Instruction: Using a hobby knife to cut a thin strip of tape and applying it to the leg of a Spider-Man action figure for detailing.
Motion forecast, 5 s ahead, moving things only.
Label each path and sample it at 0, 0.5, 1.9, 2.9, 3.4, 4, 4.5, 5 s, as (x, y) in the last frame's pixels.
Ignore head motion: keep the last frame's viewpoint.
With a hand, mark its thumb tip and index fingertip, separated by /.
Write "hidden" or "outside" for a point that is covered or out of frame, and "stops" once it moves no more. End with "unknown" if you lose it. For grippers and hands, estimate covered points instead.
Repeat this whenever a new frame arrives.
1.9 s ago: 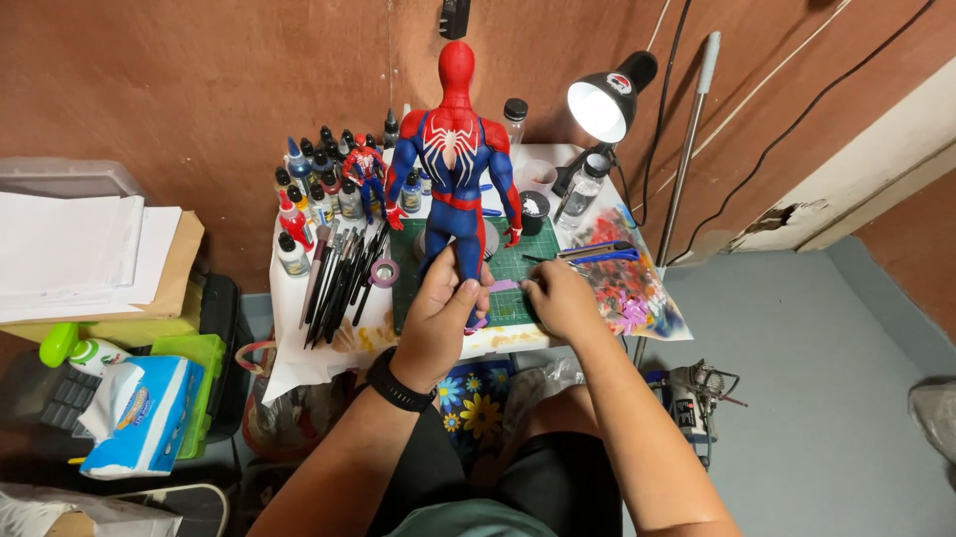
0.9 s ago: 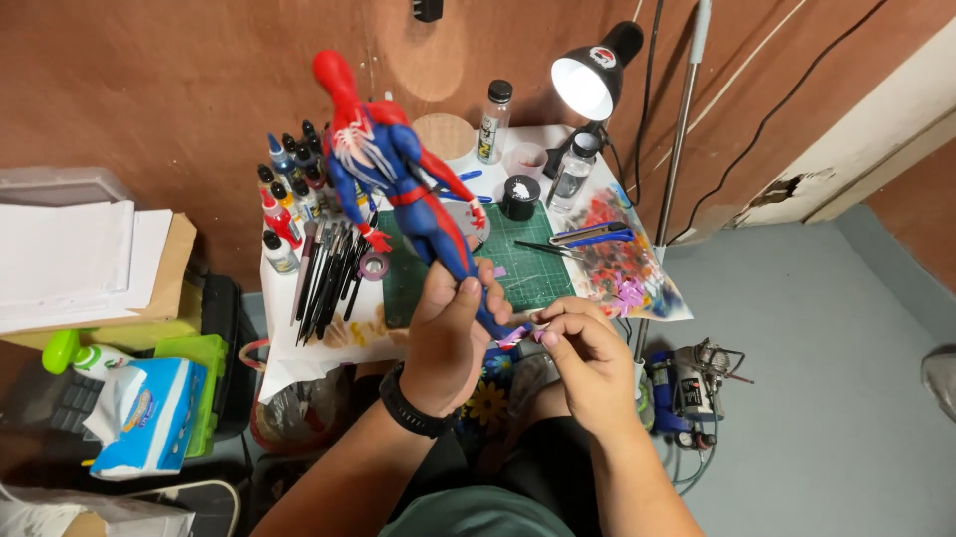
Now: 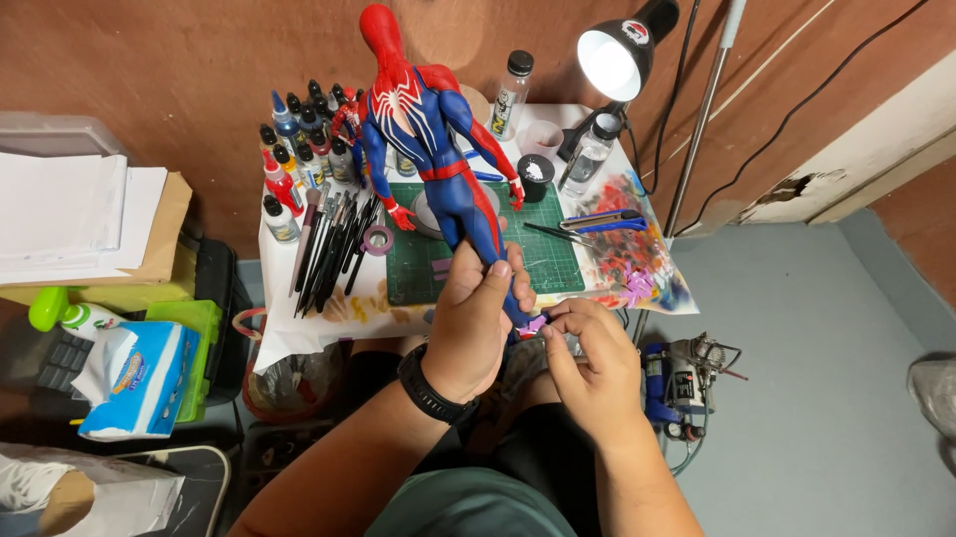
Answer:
large Spider-Man action figure: (441, 167) (440, 167) (448, 165) (454, 165) (456, 166) (462, 168) (467, 169) (470, 169)
left hand: (507, 262)/(507, 223) (507, 263)/(508, 222) (508, 262)/(511, 221) (513, 264)/(514, 223) (510, 263)/(513, 224) (513, 268)/(520, 230) (515, 271)/(524, 260) (517, 272)/(526, 260)

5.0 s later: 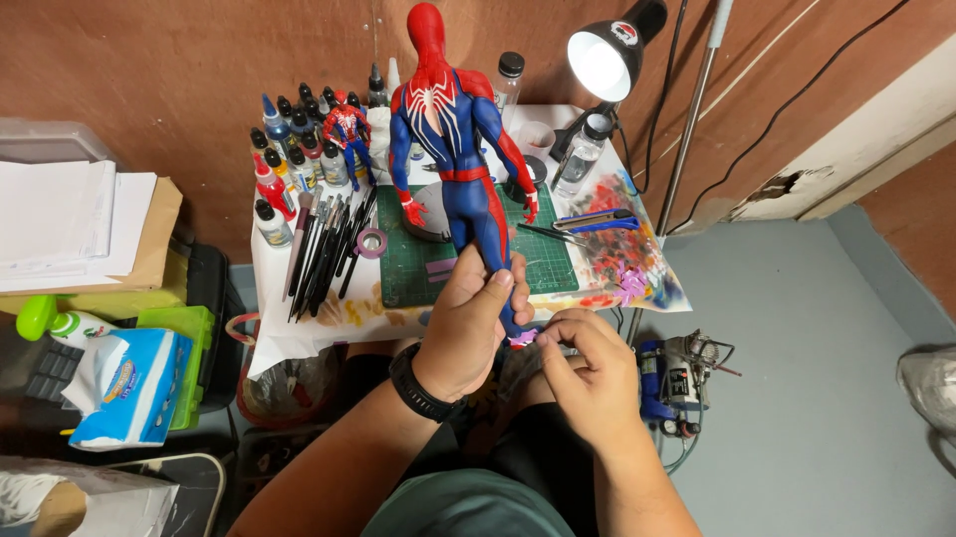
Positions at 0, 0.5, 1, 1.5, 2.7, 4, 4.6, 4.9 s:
large Spider-Man action figure: (462, 172) (463, 171) (460, 174) (460, 174) (460, 176) (463, 176) (403, 177) (382, 182)
thin purple tape strip: (527, 336) (525, 337) (522, 338) (522, 339) (523, 338) (534, 342) (498, 322) (475, 314)
left hand: (511, 273)/(519, 261) (511, 272)/(520, 257) (507, 272)/(515, 259) (507, 272)/(513, 261) (509, 274)/(516, 261) (514, 274)/(520, 232) (464, 270)/(474, 231) (445, 268)/(458, 257)
right hand: (544, 336)/(546, 348) (544, 336)/(546, 346) (541, 337)/(546, 344) (540, 336)/(544, 342) (536, 339)/(543, 349) (557, 332)/(558, 303) (560, 288)/(560, 278) (518, 267)/(520, 262)

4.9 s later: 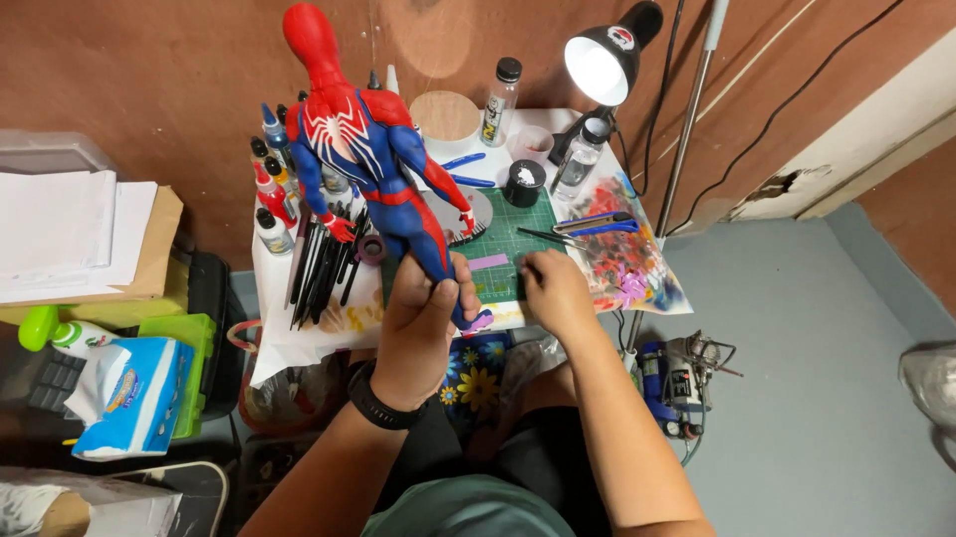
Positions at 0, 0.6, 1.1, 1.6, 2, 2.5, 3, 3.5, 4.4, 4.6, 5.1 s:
large Spider-Man action figure: (388, 191) (366, 188) (376, 187) (379, 186) (371, 181) (382, 186) (412, 185) (419, 183) stops
thin purple tape strip: (481, 321) (456, 319) (462, 322) (459, 322) (463, 321) (495, 334) hidden hidden hidden hidden hidden
thin purple tape strip: (491, 261) (491, 261) (490, 264) (489, 265) (517, 277) (513, 330) (509, 339) stops
left hand: (451, 276)/(463, 264) (428, 268)/(439, 264) (439, 271)/(445, 260) (437, 270)/(445, 258) (436, 267)/(442, 237) (458, 275)/(458, 246) (470, 271)/(480, 251) (477, 274)/(480, 242) (480, 274)/(485, 242) (480, 270)/(494, 259) (482, 274)/(491, 261)
right hand: (521, 272)/(523, 268) (510, 262)/(511, 258) (510, 256)/(511, 253) (513, 261)/(514, 261) (526, 277)/(525, 283) (524, 342)/(527, 348) (515, 344)/(527, 353) stops

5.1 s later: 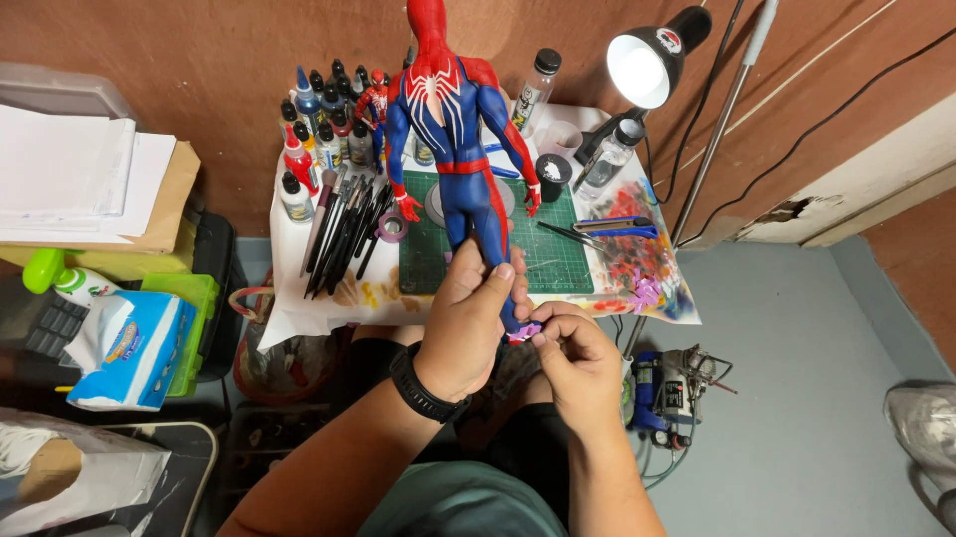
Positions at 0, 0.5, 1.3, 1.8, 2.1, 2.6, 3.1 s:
large Spider-Man action figure: (460, 161) (464, 163) (470, 161) (477, 160) (482, 163) (490, 169) (492, 169)
thin purple tape strip: (530, 330) (531, 331) (532, 331) (535, 333) (534, 335) (539, 341) (538, 352)
left hand: (510, 259)/(521, 246) (511, 258)/(526, 254) (513, 266)/(520, 232) (521, 269)/(530, 249) (520, 273)/(531, 242) (526, 278)/(540, 262) (527, 276)/(541, 244)
right hand: (529, 333)/(540, 345) (529, 333)/(541, 347) (530, 338)/(543, 345) (534, 333)/(547, 346) (532, 333)/(559, 333) (572, 328)/(568, 310) (541, 354)/(545, 346)

